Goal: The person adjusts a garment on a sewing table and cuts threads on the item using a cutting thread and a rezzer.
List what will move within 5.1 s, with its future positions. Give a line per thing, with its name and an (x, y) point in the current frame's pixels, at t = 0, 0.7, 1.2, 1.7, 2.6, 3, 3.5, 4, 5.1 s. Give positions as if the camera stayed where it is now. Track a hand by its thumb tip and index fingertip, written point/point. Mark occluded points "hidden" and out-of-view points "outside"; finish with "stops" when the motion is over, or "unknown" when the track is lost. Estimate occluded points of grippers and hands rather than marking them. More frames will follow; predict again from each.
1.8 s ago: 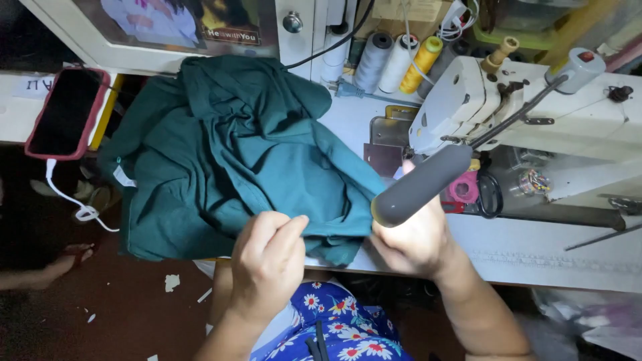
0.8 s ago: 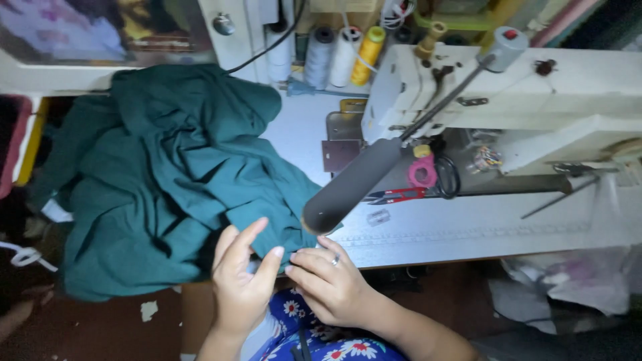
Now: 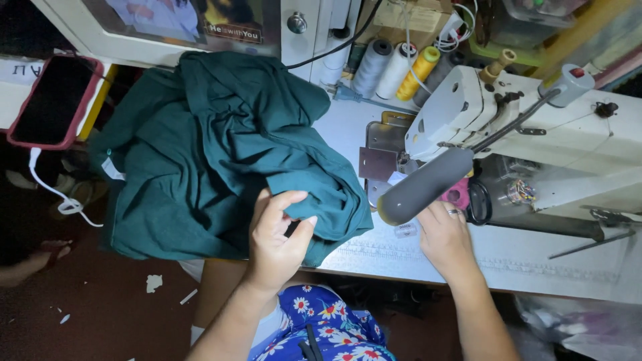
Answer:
red thread snips: (407, 206) (368, 197) (345, 181) (346, 184) (346, 189) (344, 189) (340, 192) (342, 196) (347, 200)
left hand: (315, 220)/(306, 191) (317, 203)/(317, 188) (314, 205)/(316, 161) (322, 200)/(322, 168) (321, 208)/(329, 173) (322, 208)/(329, 171) (323, 210)/(329, 172) (323, 210)/(326, 170) (325, 211)/(333, 176)
right hand: (426, 215)/(414, 207) (362, 203)/(363, 192) (336, 188)/(341, 171) (333, 195)/(340, 174) (336, 198)/(338, 177) (336, 196)/(336, 177) (332, 197)/(335, 182) (336, 197)/(340, 189) (341, 201)/(341, 189)

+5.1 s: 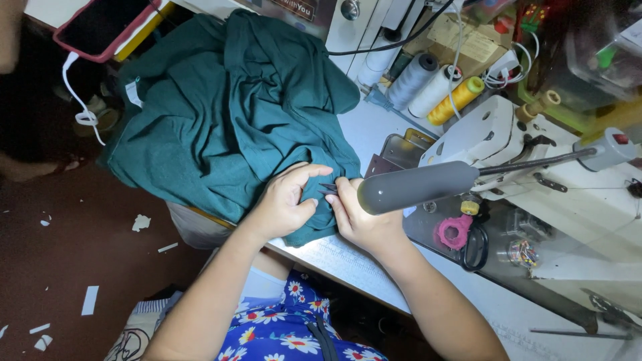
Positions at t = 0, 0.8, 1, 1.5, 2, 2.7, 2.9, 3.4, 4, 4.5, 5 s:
dark green shirt: (236, 124) (236, 126) (236, 126) (236, 125) (237, 127) (220, 119) (226, 117) (225, 114) (224, 114) (231, 116) (235, 110)
red thread snips: (334, 190) (333, 190) (333, 190) (325, 190) (338, 187) (341, 180) (344, 174) (348, 167) (357, 165) (360, 170) (352, 160)
left hand: (315, 200)/(333, 167) (313, 201)/(332, 170) (314, 204)/(331, 170) (314, 202)/(330, 167) (315, 201)/(318, 177) (305, 181)/(311, 164) (309, 174)/(317, 158) (306, 175)/(316, 157) (300, 173)/(309, 154) (301, 169)/(307, 151) (304, 161)/(307, 137)
right hand: (332, 194)/(337, 183) (331, 195)/(336, 184) (330, 194)/(335, 185) (327, 192)/(331, 188) (333, 191)/(339, 183) (332, 184)/(339, 173) (334, 177)/(342, 168) (338, 170)/(347, 167) (357, 165)/(356, 168) (357, 169)/(361, 173) (342, 163)/(352, 158)

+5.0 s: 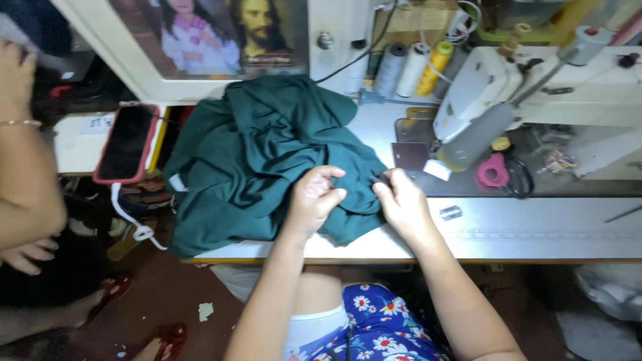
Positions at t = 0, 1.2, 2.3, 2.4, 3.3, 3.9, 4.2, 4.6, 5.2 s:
red thread snips: (382, 178) (372, 189) (373, 191) (373, 191) (372, 190) (372, 191) stops
left hand: (344, 191)/(341, 170) (345, 190)/(367, 171) (349, 192)/(370, 173) (350, 192)/(370, 173) (351, 192)/(370, 173) (350, 194)/(370, 177) stops
right hand: (376, 183)/(380, 176) (370, 195)/(375, 188) (371, 198)/(375, 190) (371, 197)/(375, 190) (370, 197)/(374, 188) (370, 197)/(374, 188) (369, 198)/(372, 189) (369, 198)/(372, 190) (368, 200)/(370, 196)

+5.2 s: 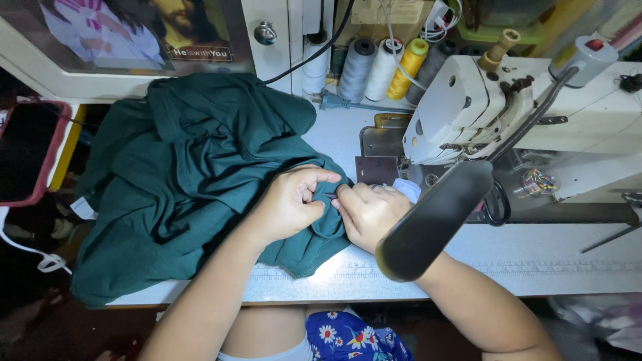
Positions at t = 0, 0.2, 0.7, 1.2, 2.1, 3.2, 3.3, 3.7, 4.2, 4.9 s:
left hand: (317, 204)/(336, 177) (317, 206)/(335, 178) (318, 206)/(337, 180) (314, 204)/(334, 168) (314, 206)/(336, 169) (314, 202)/(329, 159) (315, 203)/(331, 160) stops

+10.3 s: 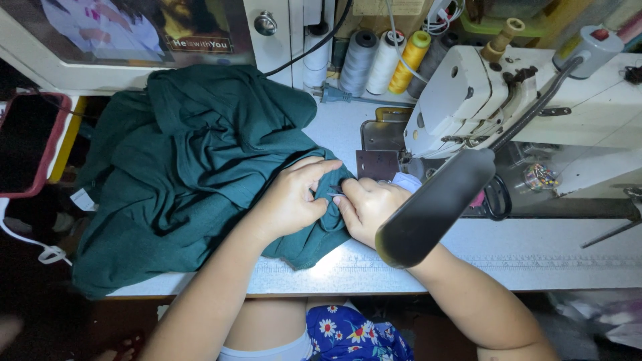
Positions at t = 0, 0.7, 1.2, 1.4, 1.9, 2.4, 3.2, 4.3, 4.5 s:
red thread snips: (339, 192) (330, 196) (345, 186) (343, 186) (342, 187) (344, 186) (352, 181) (346, 185) (348, 186)
right hand: (339, 197)/(349, 199) (338, 199)/(341, 201) (344, 194)/(354, 195) (343, 193)/(353, 197) (342, 192)/(353, 197) (342, 191)/(348, 191) (351, 188)/(359, 185) (345, 190)/(351, 189) (341, 190)/(348, 188)

